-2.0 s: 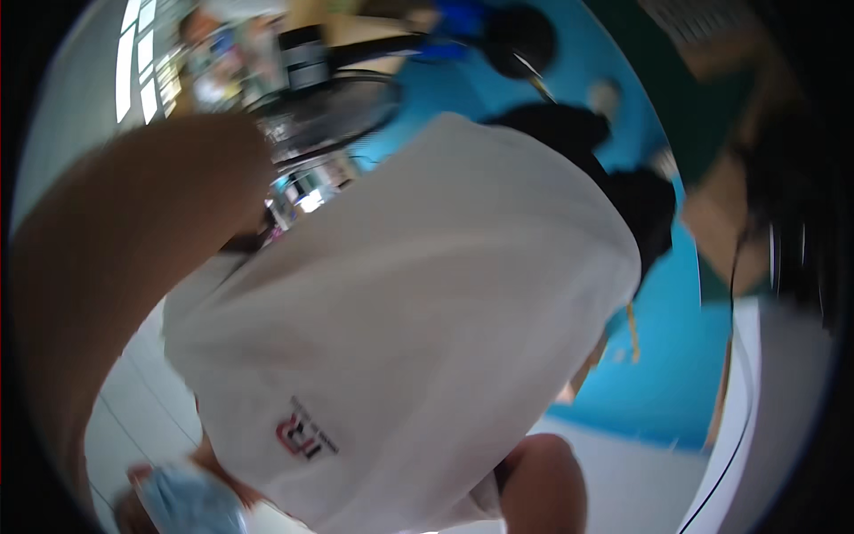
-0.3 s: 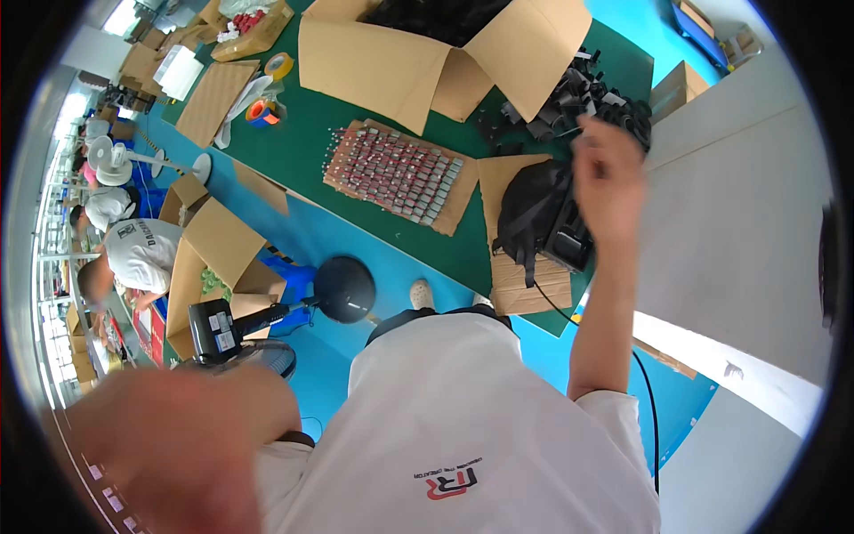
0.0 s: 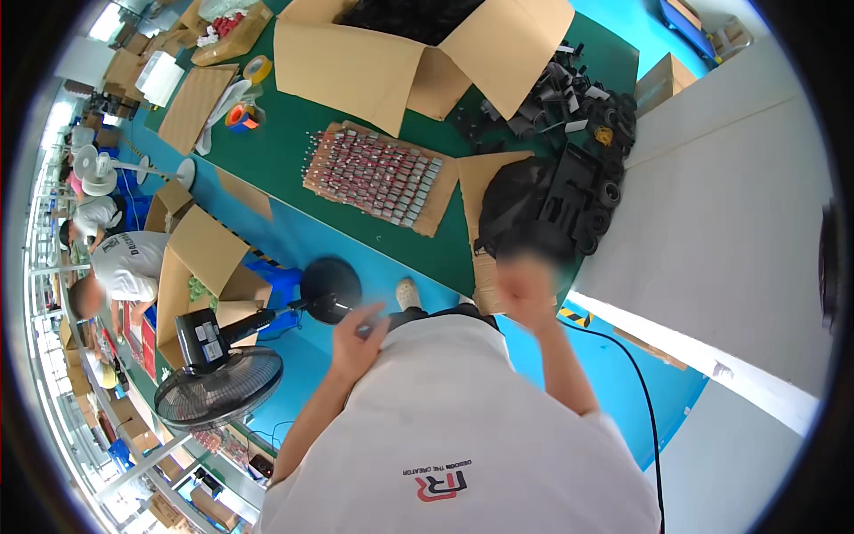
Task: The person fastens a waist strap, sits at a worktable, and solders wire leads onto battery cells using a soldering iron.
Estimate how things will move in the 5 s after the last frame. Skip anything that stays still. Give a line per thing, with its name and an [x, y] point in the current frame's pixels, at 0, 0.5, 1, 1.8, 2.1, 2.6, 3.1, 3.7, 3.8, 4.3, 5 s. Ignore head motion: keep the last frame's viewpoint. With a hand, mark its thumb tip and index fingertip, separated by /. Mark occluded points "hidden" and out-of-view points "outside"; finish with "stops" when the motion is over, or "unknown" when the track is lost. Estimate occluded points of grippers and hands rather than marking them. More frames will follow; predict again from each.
black waist bag: [511, 203] [511, 203] [508, 210] [508, 203] [508, 209] [488, 231] [407, 330] [363, 403] [376, 409] hidden hidden
left hand: [384, 324]/[384, 308] [388, 314]/[386, 303] [349, 336]/[349, 330] [518, 242]/[485, 235] [503, 248]/[495, 245] [471, 250]/[469, 250] [403, 274]/[412, 273] [332, 428]/[324, 417] [363, 461]/[362, 458] [509, 437]/[512, 433] [514, 427]/[516, 421]
right hand: [497, 284]/[492, 276] [498, 219]/[492, 204] [540, 184]/[529, 164] [537, 137]/[520, 153] [539, 135]/[521, 153] [493, 167]/[496, 180] [442, 307]/[443, 277] [389, 362]/[382, 323] [407, 367]/[392, 336] [398, 357]/[397, 348] [335, 346]/[341, 337]

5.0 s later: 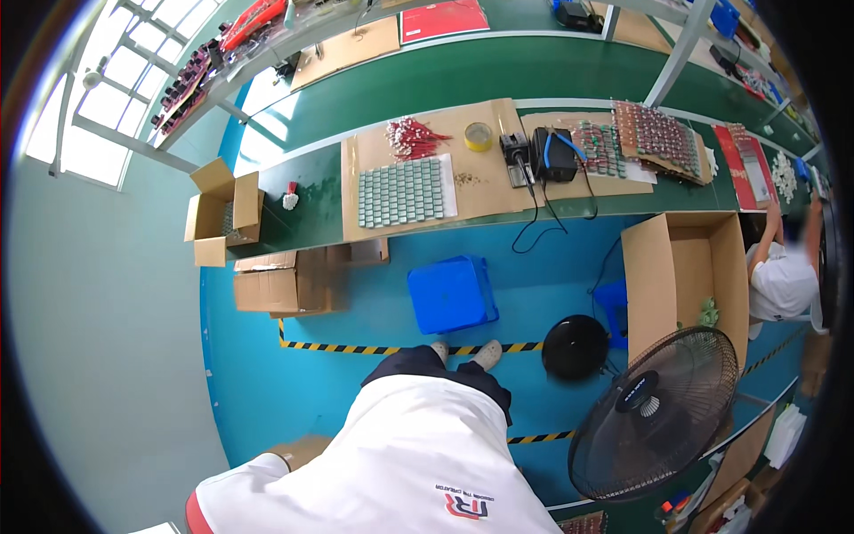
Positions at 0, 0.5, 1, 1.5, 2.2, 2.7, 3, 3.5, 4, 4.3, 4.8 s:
blue plastic stool: [451, 294] [451, 294] [451, 294] [451, 294] [451, 294] [451, 294] [448, 310] [459, 319] [455, 283] stops
left hand: [345, 423]/[347, 423] [327, 438]/[332, 438] [289, 346]/[295, 353] [379, 281]/[384, 294] [415, 301]/[415, 299] [407, 328]/[418, 313] [407, 348]/[415, 339] [436, 319]/[442, 315] [446, 309]/[446, 309] [442, 299]/[445, 303] [436, 281]/[453, 294]
right hand: [534, 456]/[532, 456] [530, 462]/[525, 467] [489, 382]/[472, 399] [454, 269]/[456, 264] [423, 322]/[423, 292] [418, 320]/[410, 300] [445, 260]/[446, 245] [468, 317]/[468, 303] [443, 305]/[450, 308] [452, 303]/[453, 301] [435, 304]/[439, 297]

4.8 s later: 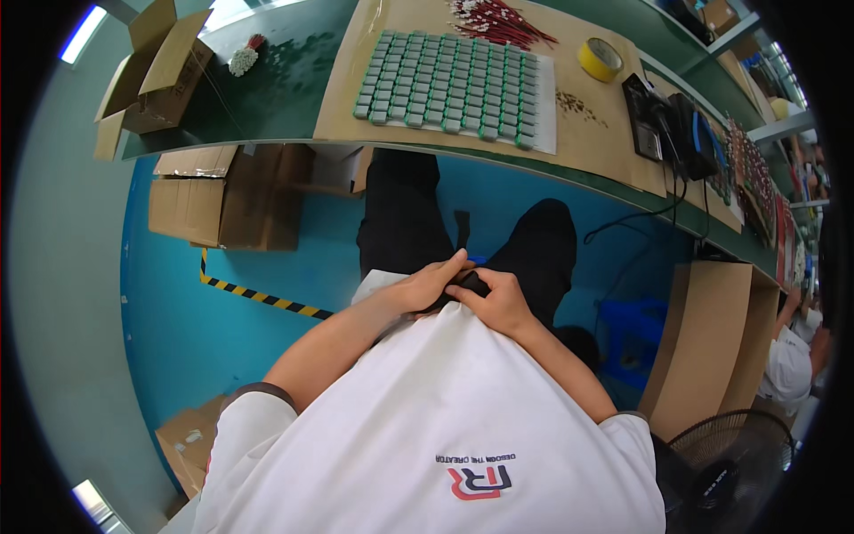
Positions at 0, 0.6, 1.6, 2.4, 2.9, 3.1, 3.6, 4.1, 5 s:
left hand: [462, 249]/[473, 272] [368, 236]/[348, 224] [441, 279]/[440, 284] [459, 267]/[461, 279] [460, 262]/[466, 253] [461, 265]/[467, 255] [462, 271]/[462, 257] [473, 284]/[468, 274] [391, 318]/[394, 307]
right hand: [453, 290]/[459, 277] [457, 273]/[457, 268] [473, 262]/[470, 260] [478, 277]/[471, 252] [484, 281]/[477, 225] [484, 284]/[473, 227] [471, 289]/[460, 225] [506, 306]/[508, 296] [438, 300]/[439, 296]

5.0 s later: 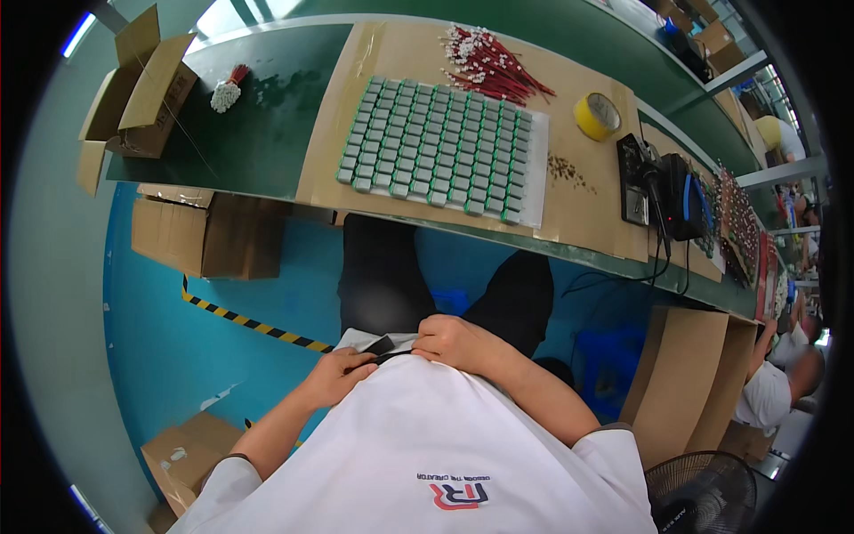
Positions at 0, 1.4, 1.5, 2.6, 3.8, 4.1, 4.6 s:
bundle of red wires with white connectors: [229, 88] hidden hidden [489, 167] [474, 207] [485, 210] [486, 68]
yellow rubber band: hidden hidden hidden hidden [481, 205] [602, 168] [562, 177]
left hand: [373, 369]/[375, 357] [249, 58]/[229, 66] [249, 65]/[235, 70] [516, 213]/[501, 165] [481, 231]/[495, 162] [489, 228]/[514, 172] [481, 64]/[513, 44]
right hand: [418, 358]/[419, 353] [456, 339]/[455, 331] [455, 339]/[453, 331] [493, 199]/[502, 190] [495, 213]/[508, 204] [581, 182]/[596, 179] [562, 189]/[571, 186]

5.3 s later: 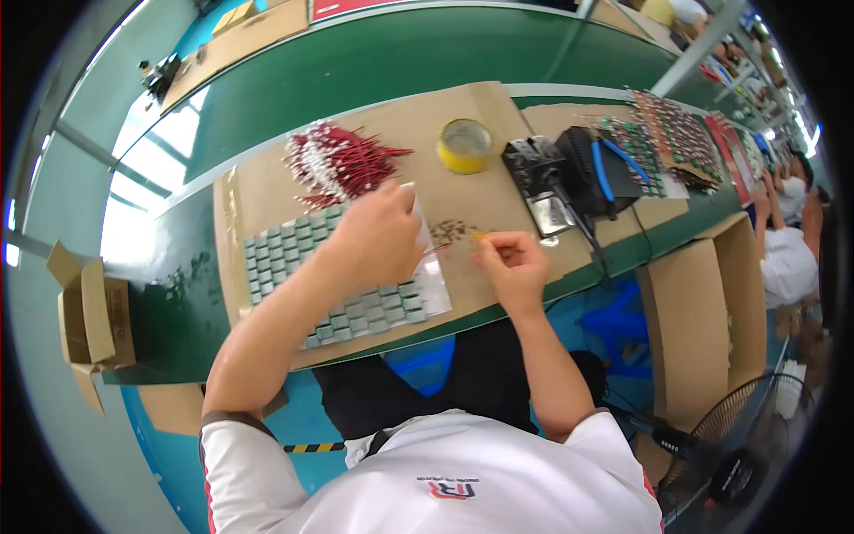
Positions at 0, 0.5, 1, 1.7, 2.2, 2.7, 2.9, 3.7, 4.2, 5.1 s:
left hand: [413, 243]/[398, 230] [387, 216]/[387, 213] [293, 169]/[291, 165] [247, 295]/[254, 303] [266, 285]/[269, 293] [265, 293]/[267, 298] [261, 294]/[268, 301] [251, 306]/[250, 301] [314, 392]/[337, 382] [276, 367]/[276, 369]
right hand: [476, 242]/[482, 240] [473, 239]/[478, 238] [470, 253]/[464, 245] [440, 268]/[452, 268] [455, 247]/[457, 245] [437, 257]/[440, 257] [441, 257]/[445, 257] [457, 261]/[457, 255] [332, 416]/[321, 410] [354, 416]/[348, 413]

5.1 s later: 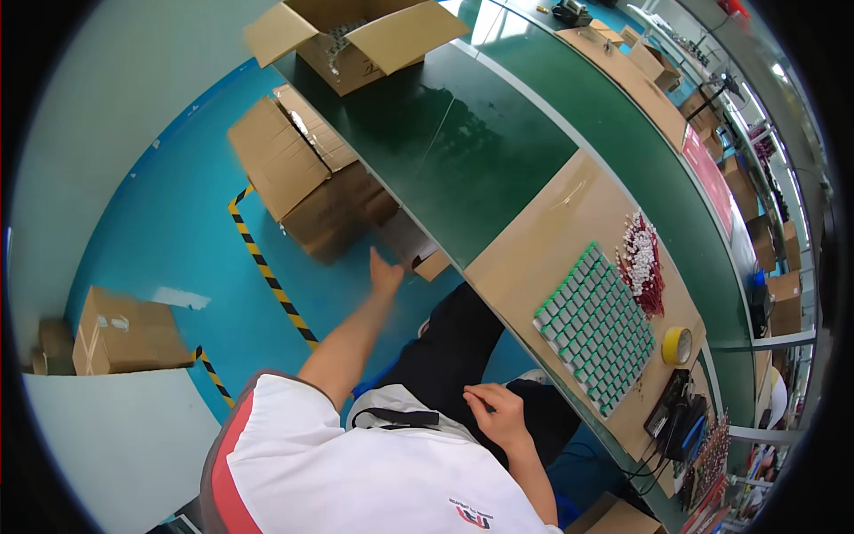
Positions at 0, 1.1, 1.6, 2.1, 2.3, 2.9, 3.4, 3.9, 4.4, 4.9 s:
soldering iron: [674, 421] [674, 421] [674, 421] [674, 421] [674, 421] [669, 428] [666, 440] [678, 362] [669, 354] [670, 354]
thin silver solder wire: [434, 140] [436, 367] [452, 398] [469, 425] [514, 401] [601, 267] [624, 293] [626, 290] [617, 300] [615, 301]
left hand: [403, 260]/[393, 257] [290, 326]/[305, 327] [302, 407]/[307, 408] [479, 436]/[488, 428] [530, 413]/[529, 412] [638, 302]/[638, 301] [659, 314]/[657, 310] [653, 292]/[653, 289] [645, 301]/[647, 298] [643, 303]/[646, 300]
right hand: [467, 394]/[468, 388] [571, 470]/[546, 474] [512, 451]/[503, 451] [497, 447]/[493, 443] [595, 423]/[586, 416] [666, 439]/[667, 431] [669, 456]/[664, 444] [690, 368]/[675, 354] [681, 365]/[665, 350] [681, 363]/[665, 348]

